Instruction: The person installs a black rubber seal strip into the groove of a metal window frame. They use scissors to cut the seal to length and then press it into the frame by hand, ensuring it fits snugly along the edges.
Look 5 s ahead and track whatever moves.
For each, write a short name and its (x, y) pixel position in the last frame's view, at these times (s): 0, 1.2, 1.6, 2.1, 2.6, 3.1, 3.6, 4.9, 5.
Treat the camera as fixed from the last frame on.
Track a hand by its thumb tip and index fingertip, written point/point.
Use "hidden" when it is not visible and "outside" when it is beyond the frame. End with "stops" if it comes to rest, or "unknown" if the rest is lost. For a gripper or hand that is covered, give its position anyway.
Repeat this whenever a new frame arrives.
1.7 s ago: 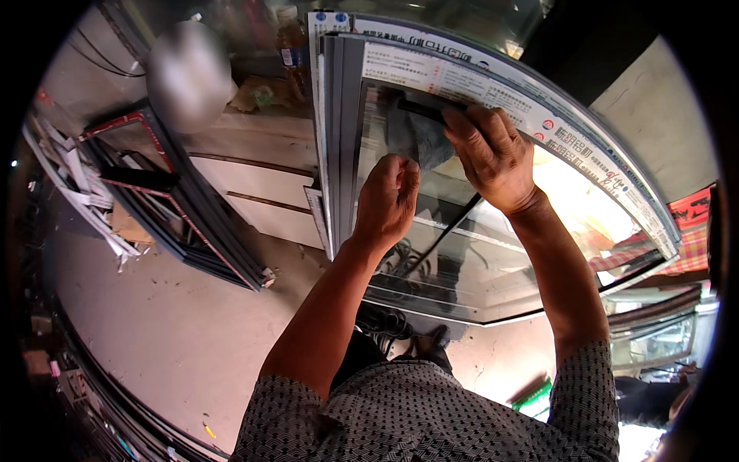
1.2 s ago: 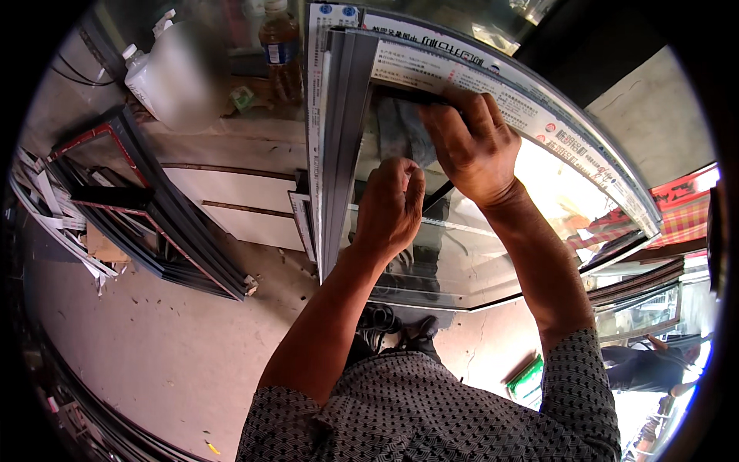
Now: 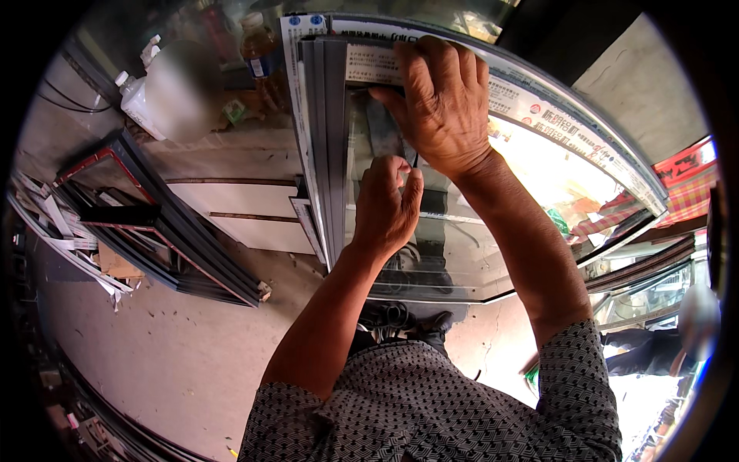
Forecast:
black rubber seal strip: (416, 165) (415, 168) (424, 175) (438, 194) (452, 214) (464, 212) (465, 217) (436, 194) (424, 187)
left hand: (421, 172)/(405, 167) (421, 172)/(404, 170) (434, 175)/(418, 173) (476, 169)/(462, 156) (451, 153)/(441, 141) (366, 91)/(351, 36) (358, 91)/(347, 35) (405, 95)/(424, 45) (395, 94)/(414, 43)
right hand: (380, 94)/(399, 49) (407, 106)/(418, 53) (399, 104)/(417, 51) (405, 95)/(414, 51) (429, 99)/(439, 56) (448, 110)/(463, 63) (449, 119)/(494, 69) (417, 208)/(400, 220) (421, 201)/(385, 218)

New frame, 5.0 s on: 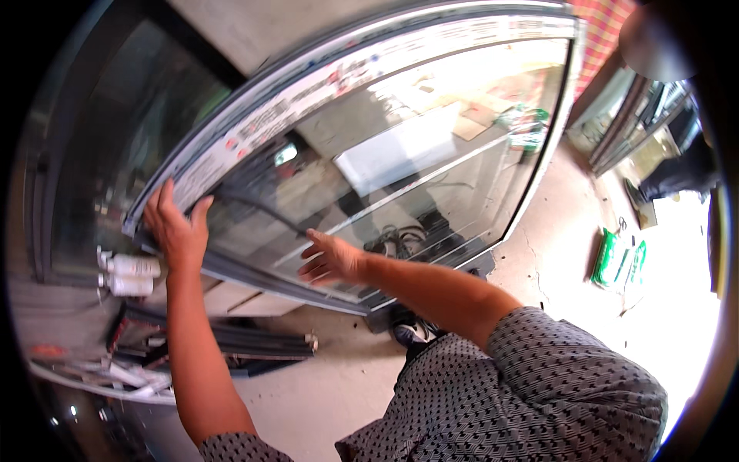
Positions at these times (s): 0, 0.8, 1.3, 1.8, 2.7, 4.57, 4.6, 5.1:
black rubber seal strip: (289, 224) (335, 177) (448, 152) (458, 103) (504, 70) (520, 60) stops
left hand: (206, 195)/(172, 174) (197, 195)/(165, 178) (183, 201)/(155, 183) (177, 208)/(154, 189) (525, 62)/(531, 19) (558, 44)/(552, 18) (558, 44)/(552, 18) (550, 46)/(551, 14)
right hand: (310, 228)/(304, 253) (403, 159)/(393, 164) (562, 126)/(550, 125) (553, 65)/(542, 67) (556, 42)/(546, 49) (559, 71)/(571, 70) stops

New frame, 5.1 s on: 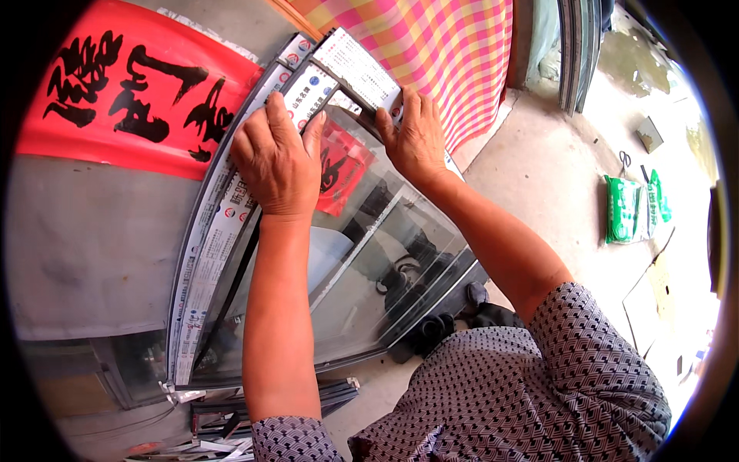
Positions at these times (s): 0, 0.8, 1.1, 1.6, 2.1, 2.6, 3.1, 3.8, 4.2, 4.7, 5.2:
black rubber seal strip: (249, 252) (231, 275) (235, 272) (231, 277) (232, 276) (228, 290) (229, 287) (218, 304) (217, 310) (214, 314) (212, 319)
left hand: (322, 120)/(278, 94) (291, 163)/(247, 135) (290, 165)/(246, 138) (279, 185)/(235, 162) (272, 194)/(230, 181) (262, 215)/(221, 205) (257, 225)/(217, 218) (243, 251)/(204, 245) (239, 259)/(203, 251) (233, 267)/(199, 267) (231, 272)/(197, 268)
right hand: (379, 115)/(405, 89) (381, 117)/(406, 88) (384, 115)/(408, 87) (388, 110)/(410, 89) (391, 101)/(413, 82) (280, 175)/(245, 143) (267, 191)/(233, 164) (263, 207)/(225, 177) (242, 244)/(207, 223) (234, 258)/(202, 236) (233, 266)/(203, 242)

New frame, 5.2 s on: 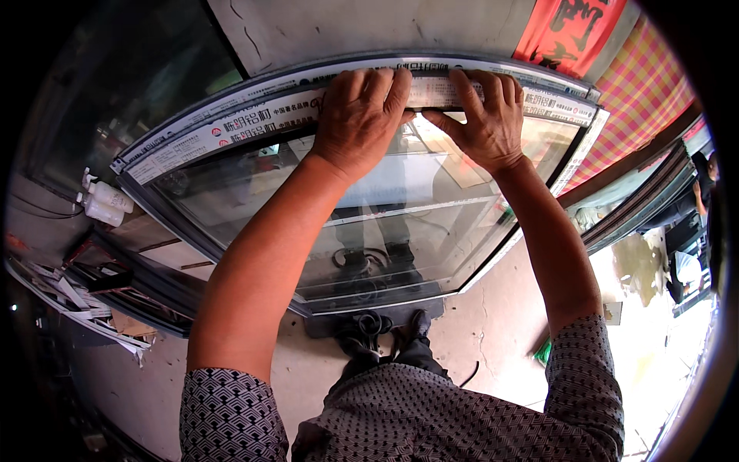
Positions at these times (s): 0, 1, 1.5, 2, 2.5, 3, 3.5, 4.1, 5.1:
black rubber seal strip: (312, 131) (318, 125) (323, 125) (333, 119) (324, 121) (314, 123) stops
left hand: (405, 115)/(409, 74) (359, 123)/(355, 78) (343, 123)/(333, 81) (314, 127)/(298, 86) (286, 133)/(270, 94) (264, 141)/(248, 100) (243, 148)/(224, 109) (221, 154)/(201, 118) (202, 160)/(177, 129)
right hand: (430, 114)/(454, 73) (393, 116)/(415, 72) (367, 118)/(387, 74) (341, 125)/(351, 77) (327, 126)/(339, 80) (306, 131)/(319, 84) (309, 130)/(323, 82) stops

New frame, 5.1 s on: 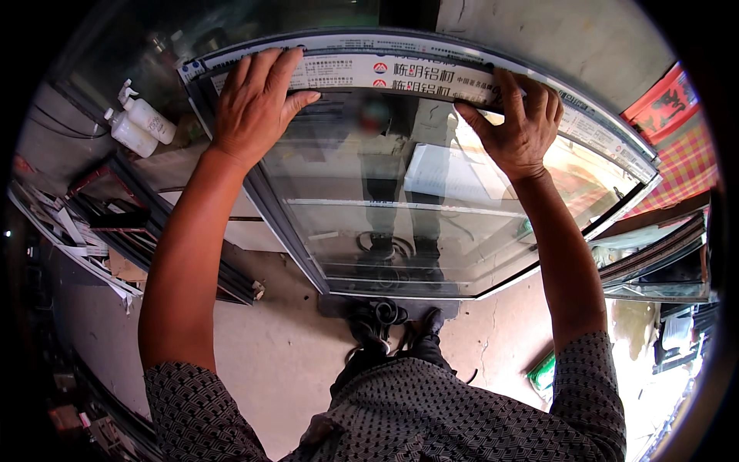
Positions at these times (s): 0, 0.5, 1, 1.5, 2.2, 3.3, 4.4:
black rubber seal strip: (450, 99) (453, 100) (459, 105) (437, 105) (404, 90) (498, 126) (498, 126)
left hand: (313, 95)/(299, 48) (359, 95)/(337, 47) (343, 79)/(336, 46) (328, 70)/(330, 50) (329, 74)/(329, 46) (291, 372)/(293, 369) (310, 298)/(308, 297)
right hand: (459, 108)/(495, 69) (460, 108)/(496, 70) (410, 101)/(435, 57) (392, 96)/(394, 58) (377, 93)/(375, 49) (338, 100)/(339, 76) (619, 172)/(636, 155)

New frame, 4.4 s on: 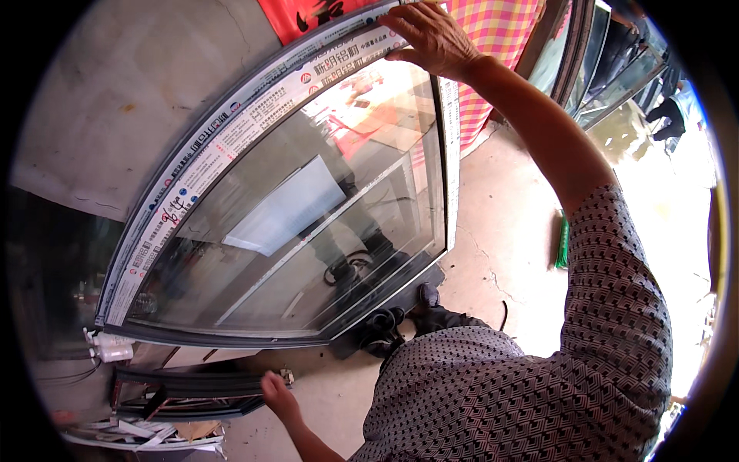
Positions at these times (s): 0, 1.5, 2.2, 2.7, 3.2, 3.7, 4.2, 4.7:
metal window frame with glass pane: (300, 225) (304, 251) (314, 247) (314, 247) (314, 247) (318, 248) (323, 248) (317, 258)
left hand: (273, 376)/(275, 375) (158, 197)/(164, 214) (165, 195)/(173, 213) (163, 188)/(175, 208) (194, 153)/(213, 161) (201, 148)/(218, 150) (199, 149)/(214, 165) (147, 218)/(165, 231)
right hand: (390, 57)/(383, 21) (366, 23)/(407, 32) (343, 43)/(360, 57) (201, 148)/(224, 141) (181, 158)/(188, 151) (179, 168)/(205, 157) (191, 180)/(242, 142) (231, 184)/(233, 166)

